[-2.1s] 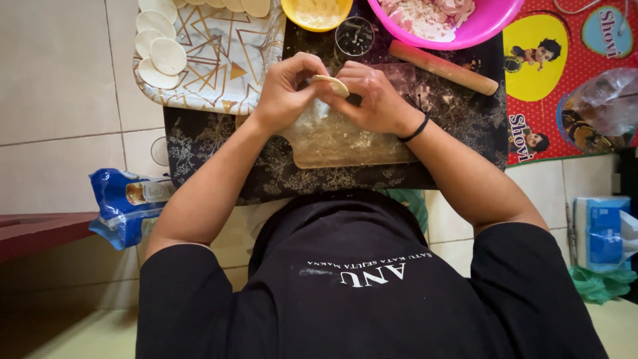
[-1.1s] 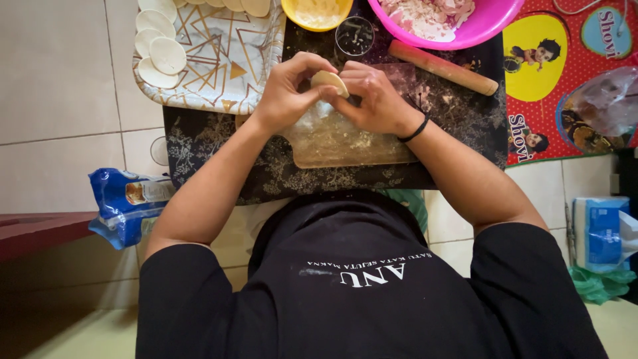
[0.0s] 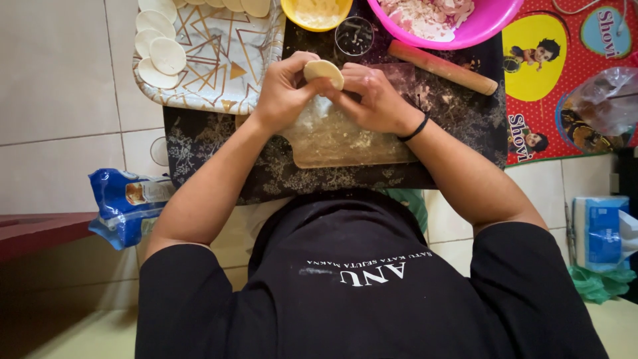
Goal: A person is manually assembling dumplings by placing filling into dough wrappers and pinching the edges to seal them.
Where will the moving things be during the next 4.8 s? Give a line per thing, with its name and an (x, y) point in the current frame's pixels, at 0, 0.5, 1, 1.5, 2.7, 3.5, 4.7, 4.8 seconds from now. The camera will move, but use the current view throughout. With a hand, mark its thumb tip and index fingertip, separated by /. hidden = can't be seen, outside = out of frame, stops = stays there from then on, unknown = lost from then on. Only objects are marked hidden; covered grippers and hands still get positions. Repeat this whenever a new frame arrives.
round dough wrapper: (324, 73) (331, 77) (330, 78) (332, 86) (331, 87) (330, 90) (324, 80) (325, 76)
left hand: (335, 85)/(333, 75) (329, 76)/(333, 73) (323, 70)/(330, 68) (334, 84)/(335, 80) (330, 81)/(331, 76) (335, 90)/(333, 82) (331, 92)/(321, 83) (333, 89)/(326, 79)
right hand: (329, 97)/(321, 95) (328, 92)/(333, 103) (327, 94)/(340, 110) (328, 91)/(336, 103) (330, 91)/(344, 106) (318, 108)/(338, 109) (322, 99)/(333, 109) (323, 96)/(333, 108)

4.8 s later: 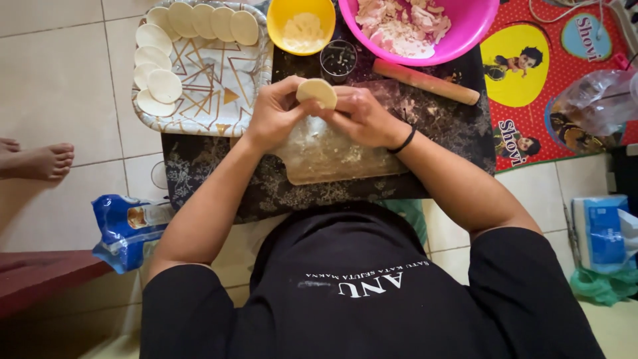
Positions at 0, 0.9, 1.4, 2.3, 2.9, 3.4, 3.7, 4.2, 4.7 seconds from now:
left hand: (326, 104)/(319, 95) (315, 91)/(318, 93) (317, 91)/(316, 94) (318, 103)/(318, 90) (321, 96)/(315, 102) (327, 109)/(319, 97) (330, 112)/(316, 105) (326, 102)/(323, 95) (325, 97)/(321, 86)
right hand: (316, 112)/(326, 122) (319, 105)/(324, 120) (321, 103)/(334, 121) (325, 98)/(317, 106) (322, 101)/(341, 121) stops

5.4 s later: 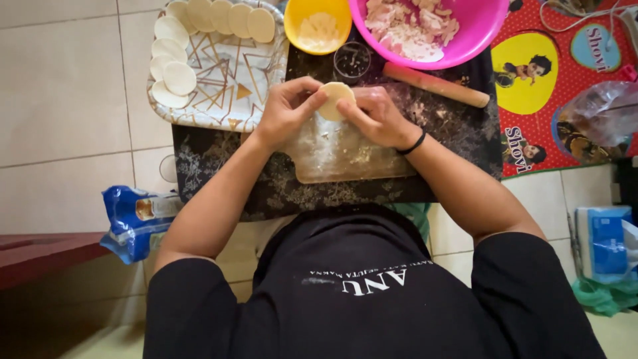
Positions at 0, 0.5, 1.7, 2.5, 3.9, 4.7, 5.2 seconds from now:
left hand: (328, 94)/(330, 94) (329, 97)/(335, 102) (335, 104)/(337, 77) (338, 110)/(339, 87) (333, 98)/(336, 96) (335, 110)/(330, 87) (332, 118)/(331, 77)
right hand: (338, 103)/(355, 123) (333, 108)/(352, 127) (330, 103)/(349, 125) (334, 106)/(353, 127) (337, 99)/(355, 125) (328, 108)/(351, 128) (333, 113)/(335, 120)

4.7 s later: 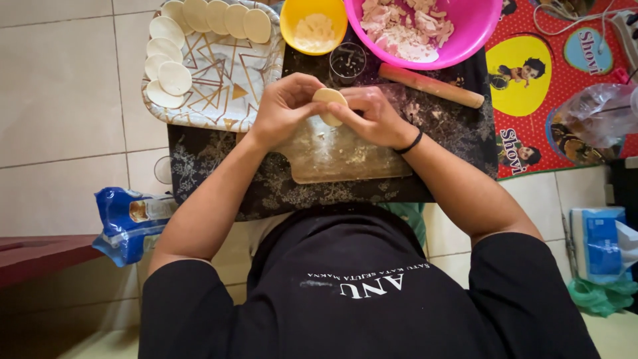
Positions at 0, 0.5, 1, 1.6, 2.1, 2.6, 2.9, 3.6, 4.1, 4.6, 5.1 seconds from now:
left hand: (332, 108)/(327, 85) (329, 116)/(327, 75) (325, 105)/(329, 85) (326, 105)/(327, 91) (327, 94)/(335, 79) (323, 99)/(322, 84) (323, 97)/(322, 79) (328, 100)/(331, 92) (326, 100)/(326, 91) (331, 96)/(332, 89) (326, 107)/(326, 95)
right hand: (325, 106)/(349, 127) (330, 111)/(332, 119) (331, 110)/(332, 124) (333, 110)/(333, 121) (331, 100)/(347, 123) (332, 108)/(333, 115) (334, 101)/(333, 115) (332, 107)/(346, 122) (332, 106)/(341, 121) (329, 106)/(349, 122) (329, 115)/(331, 124)

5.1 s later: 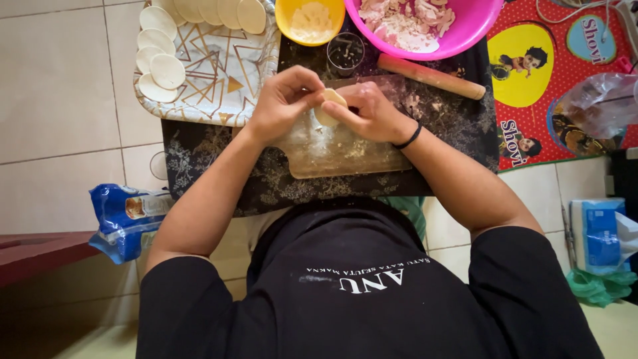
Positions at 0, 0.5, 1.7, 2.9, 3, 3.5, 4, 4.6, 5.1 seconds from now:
left hand: (323, 102)/(323, 90) (327, 100)/(329, 90) (325, 95)/(328, 74) (332, 95)/(331, 87) (329, 92)/(330, 84) (326, 94)/(331, 78) (325, 91)/(330, 71) (325, 94)/(323, 80) (326, 95)/(326, 83)
right hand: (327, 110)/(329, 120) (327, 106)/(325, 111) (329, 96)/(333, 114) (323, 105)/(348, 121) (324, 102)/(348, 120) (328, 97)/(330, 115) (329, 96)/(326, 111) (330, 97)/(320, 104) (328, 100)/(337, 118)

